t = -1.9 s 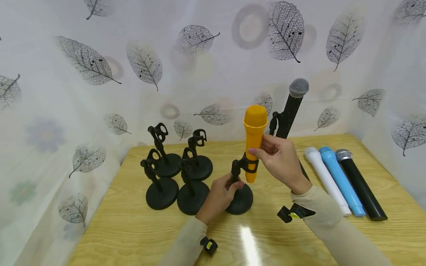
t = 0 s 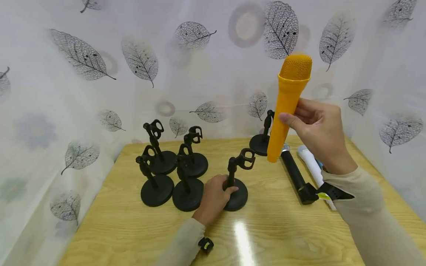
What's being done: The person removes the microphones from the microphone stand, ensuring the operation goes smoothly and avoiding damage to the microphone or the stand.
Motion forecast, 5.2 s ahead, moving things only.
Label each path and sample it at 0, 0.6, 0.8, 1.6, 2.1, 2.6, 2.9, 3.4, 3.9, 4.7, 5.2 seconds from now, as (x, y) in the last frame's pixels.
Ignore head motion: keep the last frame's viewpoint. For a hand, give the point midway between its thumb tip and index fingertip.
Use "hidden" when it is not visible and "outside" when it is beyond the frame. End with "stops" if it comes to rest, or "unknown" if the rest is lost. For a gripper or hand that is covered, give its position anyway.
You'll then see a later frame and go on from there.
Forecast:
orange microphone: (286, 107) (299, 129) (303, 136) (313, 164) (308, 167) (307, 166) (307, 167) (306, 170) (307, 171) (305, 162) (305, 162)
black microphone stand with round base: (232, 179) (231, 169) (230, 165) (229, 155) (229, 152) (229, 151) (229, 150) (228, 147) stops
left hand: (236, 185) (235, 176) (234, 172) (233, 160) (231, 157) (231, 157) (230, 155) (230, 152) (228, 148) (262, 146) (267, 129)
right hand: (281, 107) (296, 120) (300, 125) (306, 155) (304, 161) (303, 163) (303, 165) (303, 166) (304, 167) (285, 178) (279, 188)

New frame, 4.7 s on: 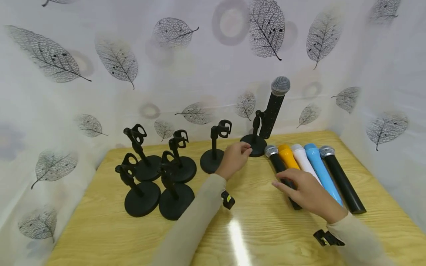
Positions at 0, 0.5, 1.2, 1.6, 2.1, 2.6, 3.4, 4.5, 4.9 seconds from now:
black microphone with silver mesh head: (273, 108) (273, 108) (270, 110) (268, 113) (266, 120) (264, 130) (252, 149) (239, 159) (239, 159)
black microphone stand with round base: (256, 131) (255, 131) (252, 133) (250, 136) (248, 145) (246, 156) (234, 175) (223, 186) (223, 186)
left hand: (251, 148) (256, 129) (254, 134) (252, 138) (251, 148) (250, 160) (239, 178) (229, 191) (228, 191)
right hand: (274, 181) (268, 192) (271, 195) (270, 193) (270, 186) (268, 179) (263, 152) (237, 159) (237, 161)

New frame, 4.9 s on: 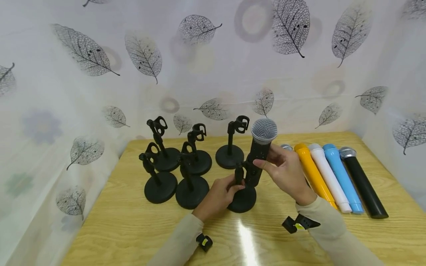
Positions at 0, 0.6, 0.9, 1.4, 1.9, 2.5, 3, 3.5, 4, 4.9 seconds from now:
black microphone with silver mesh head: (258, 154) (261, 148) (261, 148) (262, 147) (262, 145) (266, 143) (269, 140) (273, 139) (274, 139) (302, 126)
right hand: (255, 156) (257, 151) (257, 150) (257, 150) (257, 148) (260, 147) (265, 144) (268, 143) (270, 142) (295, 128)

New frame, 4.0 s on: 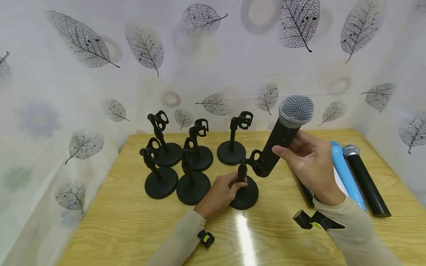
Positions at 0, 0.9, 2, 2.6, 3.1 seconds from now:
black microphone with silver mesh head: (281, 137) (310, 124) (286, 165) (284, 173) (284, 172)
black microphone stand with round base: (242, 177) (242, 177) (237, 170) stops
left hand: (247, 184) (247, 183) (241, 176) stops
right hand: (276, 140) (303, 126) (281, 160) (278, 165) (279, 165)

